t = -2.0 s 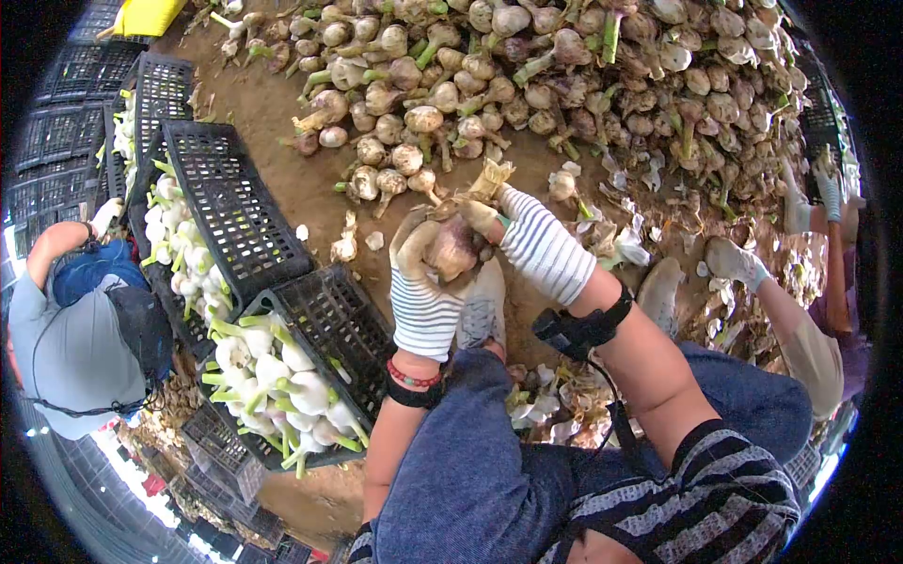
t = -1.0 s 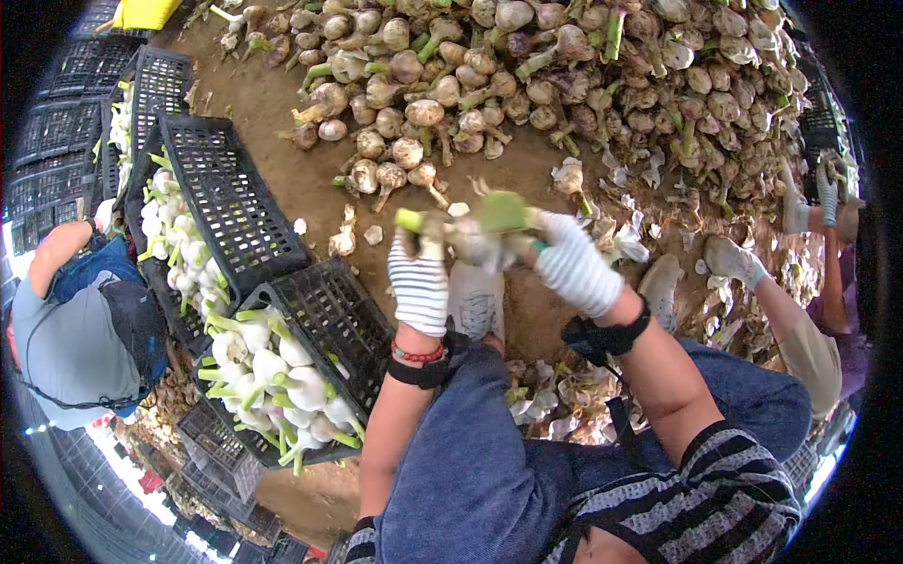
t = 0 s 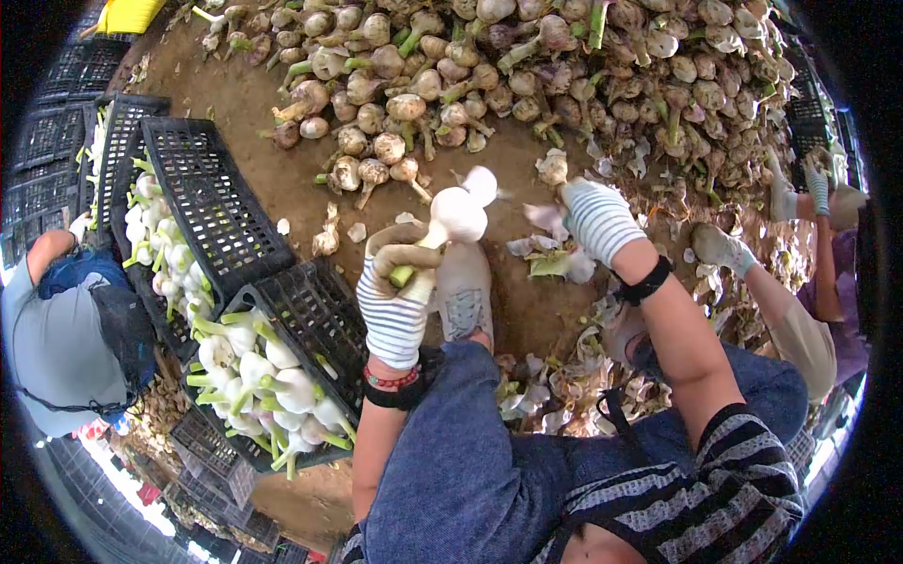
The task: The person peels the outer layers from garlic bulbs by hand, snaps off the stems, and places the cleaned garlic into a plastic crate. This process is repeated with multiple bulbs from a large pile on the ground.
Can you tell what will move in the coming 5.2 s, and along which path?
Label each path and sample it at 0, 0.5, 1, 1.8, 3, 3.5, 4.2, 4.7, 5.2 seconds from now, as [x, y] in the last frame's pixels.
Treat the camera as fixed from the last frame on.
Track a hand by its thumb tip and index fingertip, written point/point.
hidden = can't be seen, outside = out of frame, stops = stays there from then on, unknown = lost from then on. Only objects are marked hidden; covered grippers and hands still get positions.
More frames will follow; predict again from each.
large garlic bulb with green stem: [457, 216] [405, 204] [210, 404] [226, 384] stops
small garlic bulb with green stem: [552, 168] [552, 168] [547, 181] [482, 212] [460, 228] [468, 232] [464, 234] [460, 219] [451, 230]
left hand: [436, 266]/[437, 259] [365, 246]/[369, 229] [328, 311]/[323, 299] [472, 248]/[451, 209] [473, 250]/[437, 214] [438, 215]/[437, 207] [470, 232]/[465, 222] [454, 236]/[441, 223] [433, 246]/[420, 242]
right hand: [568, 212]/[567, 194] [517, 278]/[501, 265] [518, 233]/[527, 218] [497, 200]/[489, 193] [480, 210]/[473, 212] [499, 245]/[485, 231] [502, 246]/[491, 229] [508, 217]/[507, 186] [535, 217]/[540, 204]

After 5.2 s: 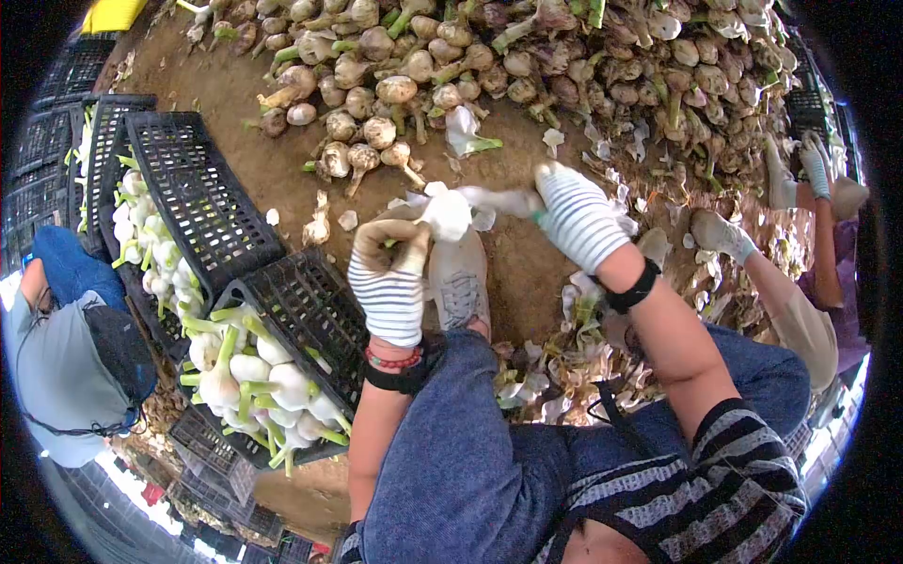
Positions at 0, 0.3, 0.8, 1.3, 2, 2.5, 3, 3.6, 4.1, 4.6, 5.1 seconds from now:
small garlic bulb with green stem: [446, 216] [445, 209] [390, 252] [418, 246] [431, 240] [435, 244] [448, 259] [460, 259] [451, 251] [463, 246] [451, 247]
small garlic bulb with thin stem: hidden [454, 111] [454, 111] [432, 109] [465, 193] [461, 198] [453, 199] [465, 192] [482, 200] [498, 201] [488, 195]
left hand: [427, 233]/[413, 229] [404, 217]/[392, 205] [365, 225]/[373, 213] [404, 206]/[409, 192] [455, 231]/[427, 194] [461, 229]/[432, 192] [435, 214]/[432, 194] [451, 214]/[440, 184] [451, 203]/[451, 189] [464, 206]/[461, 194] [439, 205]/[435, 193]
right hand: [533, 201]/[539, 188] [490, 223]/[463, 191] [464, 188]/[468, 172] [440, 115]/[454, 102] [452, 188]/[447, 182] [457, 190]/[447, 186] [462, 199]/[456, 198] [485, 200]/[468, 200] [494, 205]/[484, 189] [509, 199]/[499, 188] [529, 191]/[521, 156]

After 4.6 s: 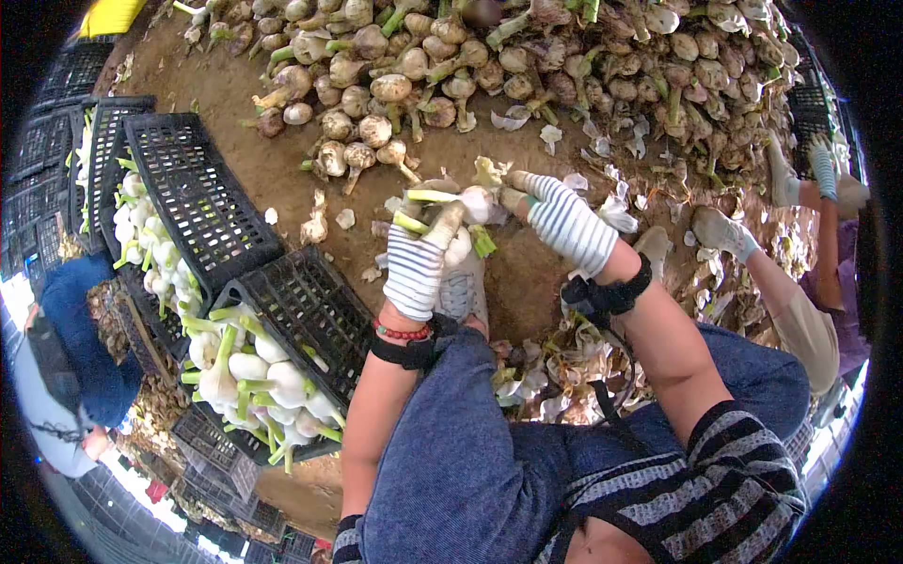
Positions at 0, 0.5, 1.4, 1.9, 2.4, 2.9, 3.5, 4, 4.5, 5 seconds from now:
small garlic bulb with green stem: [456, 245] [443, 246] [438, 252] [437, 255] [417, 261] [377, 267] [301, 308] hidden hidden hidden
small garlic bulb with thin stem: [477, 204] [455, 202] [441, 196] [451, 193] [442, 213] [391, 215] [268, 231] [189, 396] [208, 417] hidden
left hand: [456, 205]/[454, 193] [431, 204]/[428, 192] [432, 212]/[421, 199] [422, 221]/[421, 208] [400, 231]/[398, 221] [356, 242]/[352, 230] [259, 289]/[246, 276] [155, 423]/[156, 390] [261, 419]/[209, 401] [244, 420]/[226, 416]
right hand: [503, 197]/[494, 186] [524, 189]/[515, 153] [467, 207]/[480, 190] [514, 188]/[513, 161] [482, 202]/[481, 185] [451, 221]/[425, 203] [590, 373]/[589, 363] [629, 322]/[628, 306] [651, 379]/[647, 366] [660, 353]/[651, 344]

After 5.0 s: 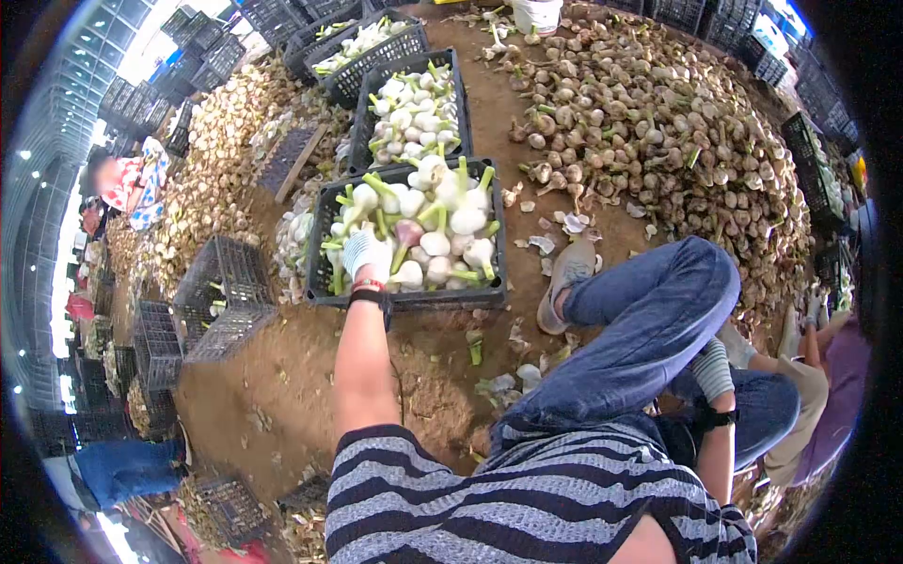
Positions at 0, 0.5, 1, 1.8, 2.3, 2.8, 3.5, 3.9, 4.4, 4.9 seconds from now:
large garlic bulb with green stem: [408, 202] [408, 202] [408, 202] [408, 202] [408, 202] [429, 186] [531, 250] [427, 235] hidden hidden
left hand: [386, 233]/[370, 221] [432, 196]/[415, 176] [442, 172]/[419, 147] [367, 257]/[340, 240] [423, 199]/[409, 189] [439, 194]/[426, 168] [549, 281]/[514, 220] [450, 242]/[410, 199] [566, 210]/[560, 201] [548, 174]/[530, 167]
right hand: [690, 341]/[686, 327] [682, 351]/[680, 336] [681, 353]/[677, 337] [684, 350]/[680, 336] [689, 351]/[687, 341] [700, 342]/[699, 317] [565, 266]/[570, 255] [794, 308]/[783, 280] [654, 306]/[654, 302] [639, 271]/[635, 268]

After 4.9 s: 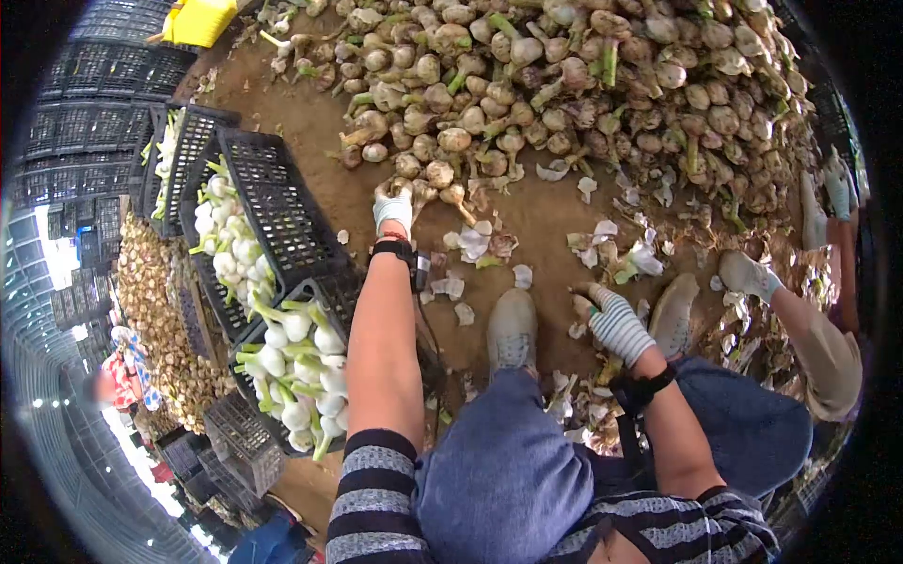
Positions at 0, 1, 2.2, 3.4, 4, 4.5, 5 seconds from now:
garlic bulb with short green stem: [399, 188] [467, 278] [501, 273] [506, 276] [510, 265] [511, 269] [469, 279]
garlic bulb with dry-wrapped stem: [422, 190] [399, 223] stops
left hand: [410, 190]/[387, 188] [492, 296]/[445, 259] [496, 279]/[484, 250] [498, 269]/[487, 252] [500, 285]/[490, 265] [494, 294]/[489, 279] [429, 291]/[429, 273]
right hand: [579, 300]/[574, 288] [472, 255]/[467, 242] [532, 268]/[523, 261] [527, 281]/[515, 273] [535, 276]/[546, 264] [564, 254]/[573, 244] [505, 301]/[503, 285]

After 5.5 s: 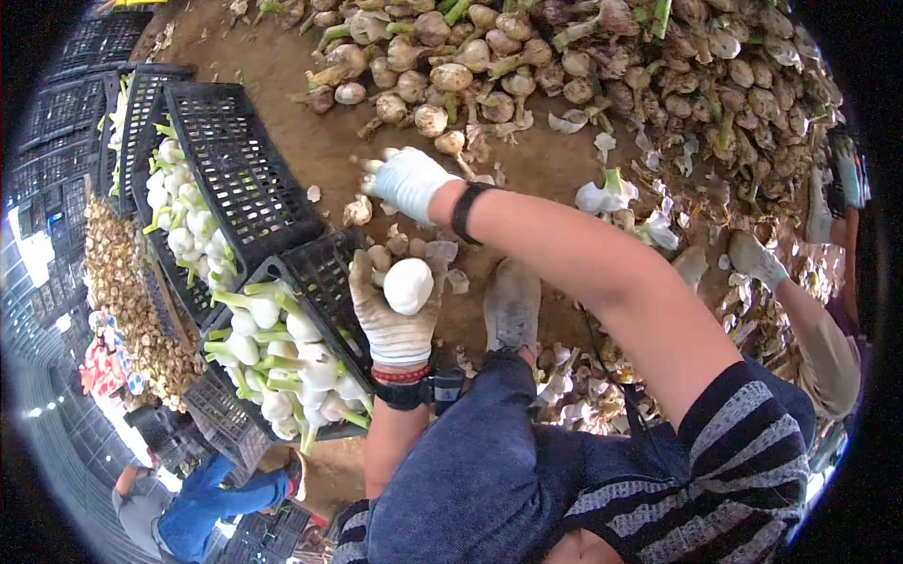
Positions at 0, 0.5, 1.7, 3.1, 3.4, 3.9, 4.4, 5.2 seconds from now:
garlic bulb with short green stem: [408, 285] [451, 289] [485, 297] [481, 308] [475, 314] [393, 317] [355, 338] hidden
garlic bulb with dry-wrapped stem: [370, 175] [430, 234] [525, 273] [505, 252] [509, 265] [358, 282] [323, 308] hidden
left hand: [348, 263]/[375, 250] [447, 251]/[418, 214] [479, 230]/[488, 217] [484, 277]/[477, 265] [468, 277]/[466, 248] [338, 273]/[393, 243] [286, 306]/[310, 266] [375, 206]/[340, 203]
right hand: [395, 194]/[375, 188] [458, 219]/[437, 204] [546, 263]/[535, 256] [603, 225]/[607, 211] [559, 263]/[523, 206] [489, 264]/[477, 239] [438, 329]/[436, 317] [521, 267]/[519, 252]

